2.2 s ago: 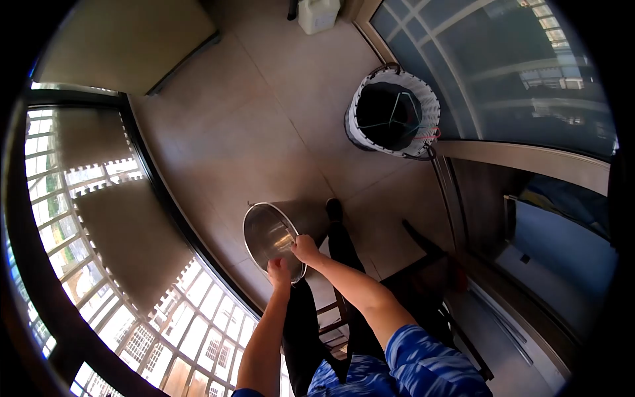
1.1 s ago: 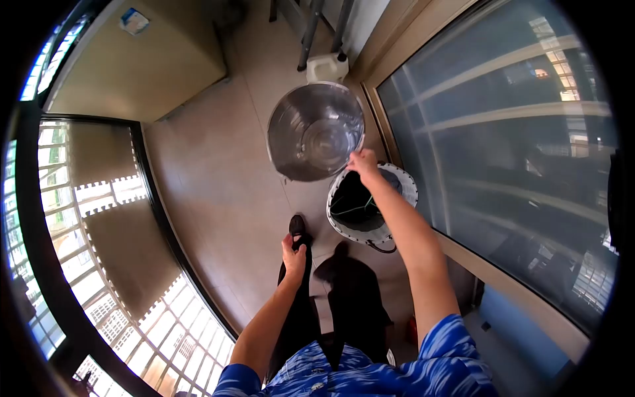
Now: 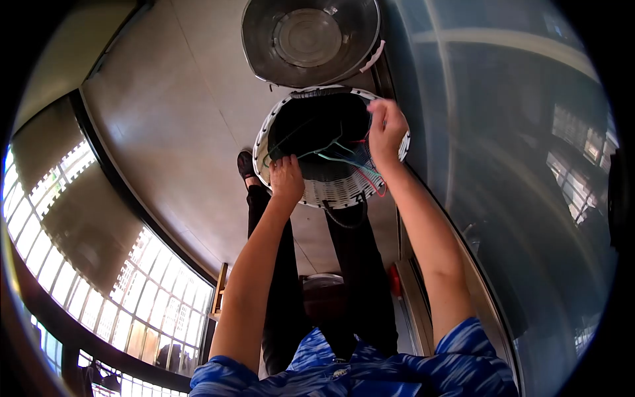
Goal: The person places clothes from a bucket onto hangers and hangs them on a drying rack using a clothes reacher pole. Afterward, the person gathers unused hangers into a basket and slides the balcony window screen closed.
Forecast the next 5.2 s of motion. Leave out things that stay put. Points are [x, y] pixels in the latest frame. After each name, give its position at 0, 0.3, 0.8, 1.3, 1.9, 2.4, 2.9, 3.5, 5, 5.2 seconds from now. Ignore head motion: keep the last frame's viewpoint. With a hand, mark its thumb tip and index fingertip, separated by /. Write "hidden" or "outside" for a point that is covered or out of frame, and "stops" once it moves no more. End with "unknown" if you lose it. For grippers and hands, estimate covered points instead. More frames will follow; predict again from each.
bunch of green hangers: [319, 152] [320, 156] [331, 189] [341, 186] [344, 189] [350, 209] [326, 240] [254, 319] [274, 254] [274, 254]
red wire hanger: [366, 164] [366, 164] [355, 150] [362, 156] [363, 157] [367, 150] stops
left hand: [296, 172]/[292, 158] [312, 159]/[304, 166] [319, 207]/[315, 208] [328, 196]/[326, 201] [336, 203]/[334, 208] [325, 226]/[322, 227] [272, 282]/[277, 277] [208, 323]/[218, 324] [281, 262]/[291, 265] [280, 261]/[291, 264]
right hand: [376, 104]/[376, 105] [351, 147]/[363, 150] [359, 174]/[364, 176] [380, 185]/[384, 186] [393, 172]/[391, 176] [410, 186]/[402, 189] [400, 214]/[387, 216] [288, 273]/[275, 258] [353, 134]/[341, 111] [362, 147]/[361, 143]

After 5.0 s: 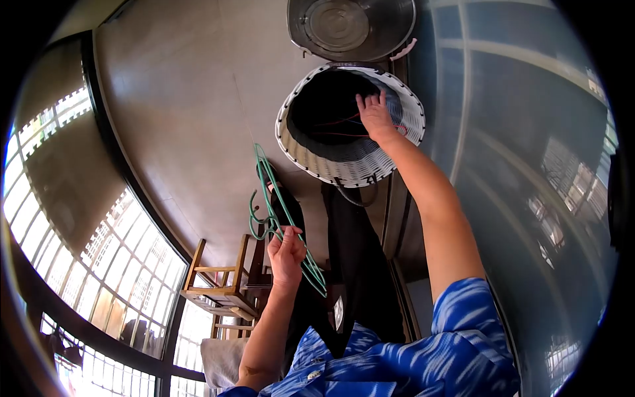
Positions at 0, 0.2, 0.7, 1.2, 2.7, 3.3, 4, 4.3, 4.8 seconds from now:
bunch of green hangers: [281, 218] [282, 218] [277, 232] [261, 234] [294, 237] [360, 200] [362, 146] [373, 126] [379, 119]
thin blue hanger: [359, 122] [358, 124] [354, 151] [279, 233] [297, 235] [359, 199] [365, 150] [369, 140] [381, 128]
red wire hanger: [347, 127] [347, 127] [347, 127] [347, 127] [347, 140] [369, 158] [375, 133] [384, 114] [395, 115]
left hand: [288, 227]/[298, 232] [287, 226]/[298, 230] [279, 241]/[291, 245] [266, 250]/[286, 233] [295, 236]/[304, 248] [359, 188]/[378, 199] [383, 155]/[372, 149] [352, 199]/[344, 193] [342, 210]/[338, 205]
right hand: [368, 118]/[361, 95] [373, 133]/[373, 130] [398, 184]/[396, 178] [370, 266]/[365, 257] [371, 162]/[376, 168] [399, 242]/[396, 234] [390, 188]/[396, 186] [396, 155]/[401, 156] [403, 141]/[408, 140]

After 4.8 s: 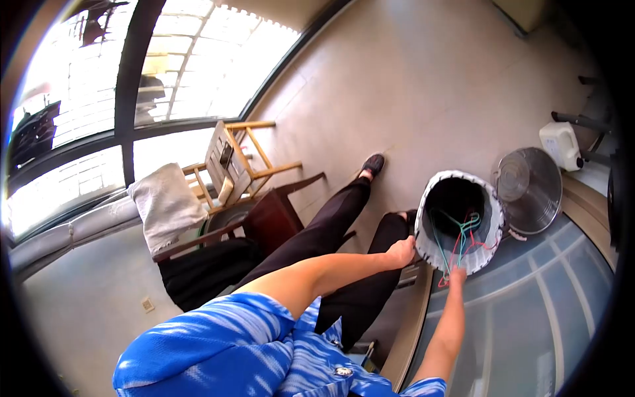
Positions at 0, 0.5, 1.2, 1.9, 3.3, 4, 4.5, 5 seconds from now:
bunch of green hangers: [460, 238] [472, 231] [472, 231] [472, 231] hidden hidden hidden hidden
left hand: [412, 248]/[412, 243] [380, 209]/[377, 208] [289, 125]/[292, 130] [270, 104]/[275, 107] [191, 49]/[197, 45] [115, 56]/[113, 49] [121, 58]/[121, 59] [126, 59]/[123, 57]
right hand: [453, 263]/[454, 266] [459, 262]/[461, 261] [399, 253]/[394, 258] unknown

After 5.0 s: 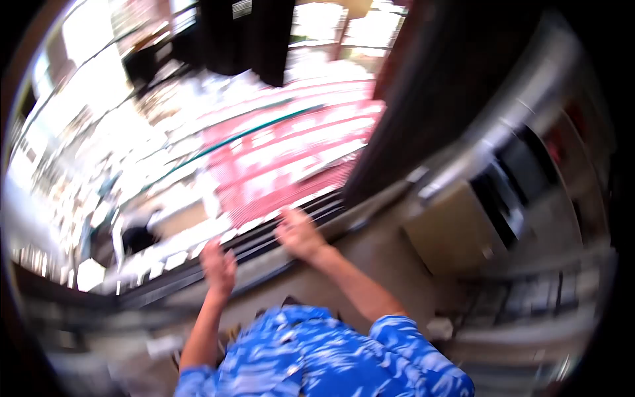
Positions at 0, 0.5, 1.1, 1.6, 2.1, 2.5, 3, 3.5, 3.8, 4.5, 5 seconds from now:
black-framed sliding window screen: [446, 89] [446, 89] [446, 89] [446, 89] [446, 89] [421, 86] [422, 93] [438, 51] [435, 36] outside [81, 71]
left hand: [228, 254]/[222, 242] [229, 256]/[225, 245] [231, 257]/[226, 252] [229, 257]/[229, 250] [249, 239]/[249, 220] [369, 211]/[373, 199] [374, 180]/[376, 170] [357, 188]/[369, 175] [352, 197]/[354, 183] [252, 251]/[250, 246] [148, 292]/[140, 286]
right hand: [280, 229]/[279, 212] [267, 232]/[265, 221] [267, 235]/[263, 231] [273, 233]/[268, 228] [352, 200]/[369, 192] [349, 195]/[361, 183] [352, 189]/[360, 181] [359, 193]/[364, 188] [348, 196]/[351, 194] [233, 264]/[234, 250] [154, 300]/[149, 287]

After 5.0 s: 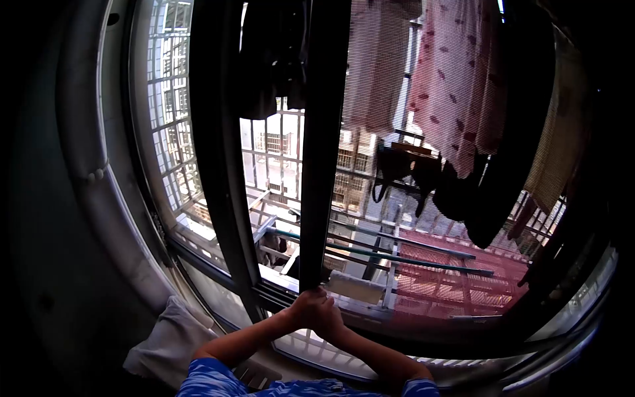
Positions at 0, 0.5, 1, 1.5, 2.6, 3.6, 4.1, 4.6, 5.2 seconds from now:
black-framed sliding window screen: [432, 169] [399, 186] [359, 189] [389, 176] [526, 211] [526, 211] [526, 211] [523, 258] [449, 219]
left hand: [328, 311]/[328, 303] [281, 288]/[283, 284] [249, 266]/[247, 246] [287, 256]/[274, 245] [379, 137]/[379, 124] [367, 155]/[371, 152] [436, 336]/[452, 331] [452, 322]/[464, 319] [369, 303]/[370, 300]
right hand: [309, 317]/[313, 308] [266, 298]/[267, 292] [249, 298]/[243, 287] [262, 294]/[262, 286] [390, 148]/[405, 138] [378, 195]/[377, 191] [417, 329]/[433, 320] [425, 335]/[434, 331] [341, 324]/[357, 327]

